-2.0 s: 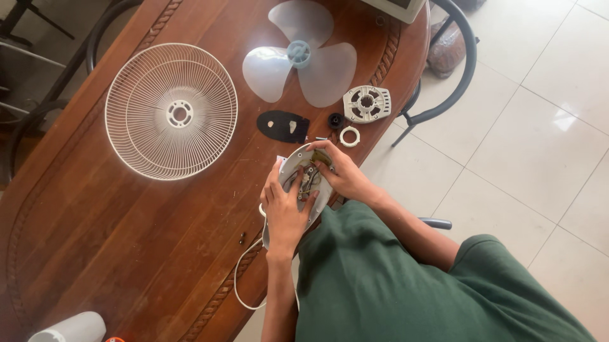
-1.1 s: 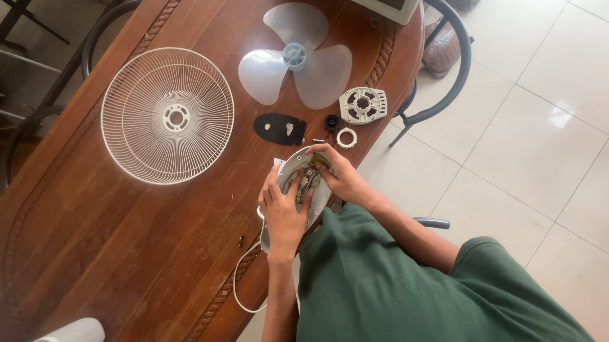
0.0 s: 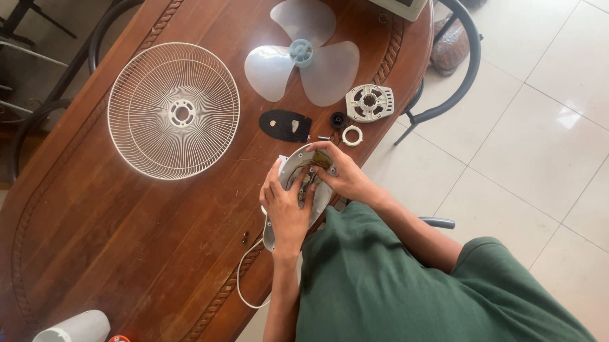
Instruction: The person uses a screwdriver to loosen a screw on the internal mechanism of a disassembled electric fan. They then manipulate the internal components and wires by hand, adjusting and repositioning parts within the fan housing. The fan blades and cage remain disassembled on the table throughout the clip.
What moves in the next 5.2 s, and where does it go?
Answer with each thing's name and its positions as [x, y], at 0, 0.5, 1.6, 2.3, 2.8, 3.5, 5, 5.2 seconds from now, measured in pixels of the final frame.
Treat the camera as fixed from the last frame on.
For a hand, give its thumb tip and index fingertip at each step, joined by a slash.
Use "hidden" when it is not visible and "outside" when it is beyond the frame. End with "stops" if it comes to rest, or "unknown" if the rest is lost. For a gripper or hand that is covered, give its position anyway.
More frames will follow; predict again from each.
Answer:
white plastic fan housing with wiring: [302, 188] [302, 187] [294, 183] [293, 179] [283, 185] [275, 188] [268, 195] [268, 196]
left hand: [313, 185]/[305, 167] [315, 186]/[303, 167] [315, 188]/[291, 165] [307, 183]/[289, 170] [295, 181]/[279, 173] [281, 178]/[274, 183] [277, 184]/[267, 180] [277, 183]/[266, 179]
right hand: [314, 170]/[310, 149] [312, 171]/[310, 150] [311, 155]/[301, 144] [306, 151]/[297, 143] [292, 150]/[286, 140] [289, 148]/[272, 145] [290, 160]/[265, 149] [289, 159]/[265, 149]

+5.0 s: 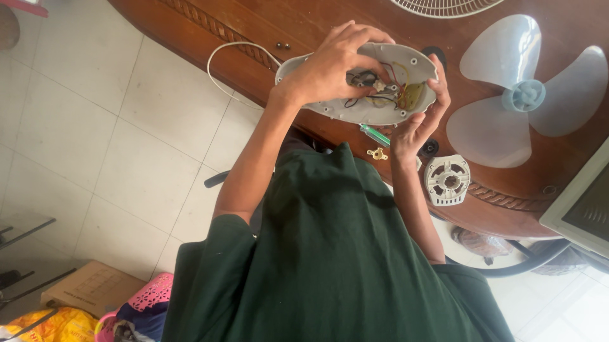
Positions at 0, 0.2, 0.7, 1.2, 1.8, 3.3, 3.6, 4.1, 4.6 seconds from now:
right hand: [419, 117]/[430, 80] [421, 116]/[429, 80] [419, 115]/[425, 88] [421, 115]/[426, 87] [420, 115]/[425, 86] [420, 116]/[426, 87] [420, 115]/[426, 86] [419, 101]/[421, 75] [394, 103]/[387, 86]

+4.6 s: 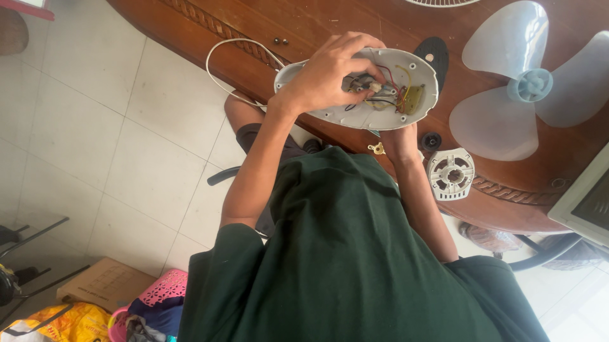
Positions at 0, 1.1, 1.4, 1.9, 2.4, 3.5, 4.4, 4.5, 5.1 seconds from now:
white plastic fan housing with wiring: [360, 88] [355, 90] [356, 90] [361, 89] [365, 90] [322, 80] [331, 79] stops
left hand: [370, 94]/[376, 84] [371, 100]/[368, 85] [371, 99]/[364, 88] [374, 119]/[383, 81] [368, 143]/[389, 63] [343, 118]/[336, 63] [355, 120]/[348, 69] stops
right hand: [395, 100]/[388, 82] [393, 112]/[390, 87] [392, 111]/[392, 87] [407, 103]/[388, 82] [419, 100]/[392, 76] [353, 96]/[346, 81] [369, 90]/[345, 73] [371, 88]/[348, 72] [382, 88]/[360, 69]

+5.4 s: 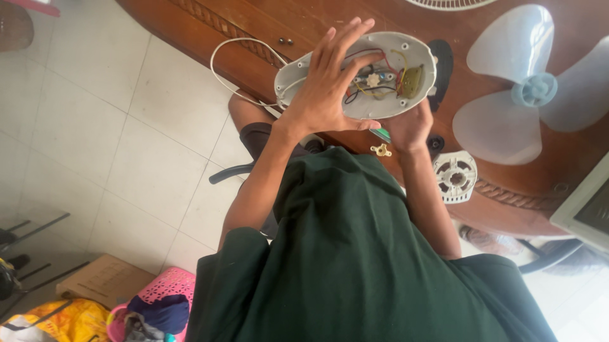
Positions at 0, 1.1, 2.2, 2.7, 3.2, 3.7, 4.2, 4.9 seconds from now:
white plastic fan housing with wiring: [360, 78] [383, 86] [383, 84] [380, 85] stops
small yellow plastic bracket: [381, 150] [381, 150] [386, 149] [402, 146] [489, 150] [424, 107] [396, 94] [395, 93]
left hand: [384, 128]/[378, 57] [384, 131]/[397, 68] [389, 142]/[385, 65] [392, 143]/[382, 64] [390, 98]/[383, 57] [373, 69]/[378, 52] [374, 71]/[384, 60] [398, 106]/[399, 74]
right hand: [421, 89]/[398, 67] [422, 149]/[423, 141] [378, 155]/[386, 141] [399, 154]/[405, 152] [483, 155]/[506, 143] [415, 118]/[438, 98] [401, 109]/[413, 95] [412, 106]/[416, 100]

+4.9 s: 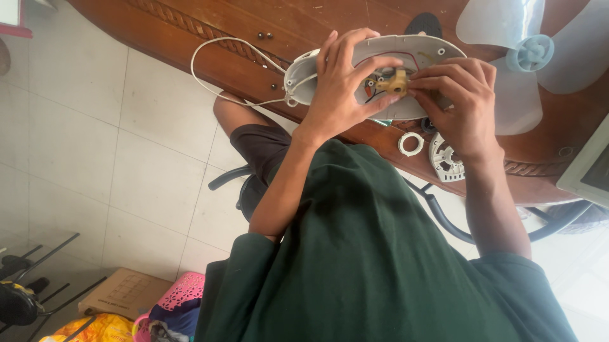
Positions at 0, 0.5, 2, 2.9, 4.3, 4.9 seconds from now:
small yellow plastic bracket: [395, 84] [402, 88] [405, 85] [419, 81] [436, 49] [453, 43]
right hand: [413, 94]/[417, 88] [403, 104]/[407, 81] [409, 97]/[414, 83] [471, 76]/[476, 65] [367, 87]/[371, 62] [468, 90]/[465, 84]

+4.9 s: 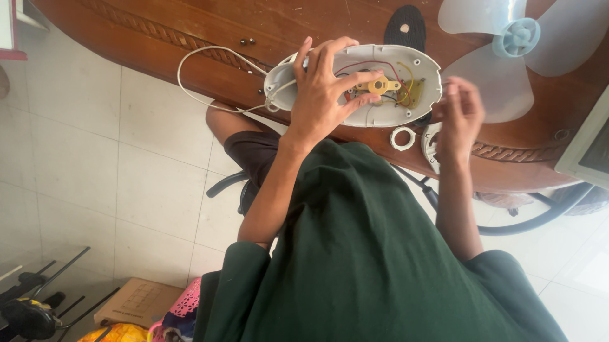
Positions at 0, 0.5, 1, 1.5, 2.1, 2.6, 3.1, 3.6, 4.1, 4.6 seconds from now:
right hand: [450, 86]/[447, 80] [411, 97]/[414, 88] [412, 119]/[405, 107] [411, 108]/[406, 98] [406, 97]/[407, 87] [409, 97]/[406, 85] [399, 100]/[400, 89] [399, 98]/[403, 89] [401, 98]/[403, 87] [398, 100]/[401, 92]

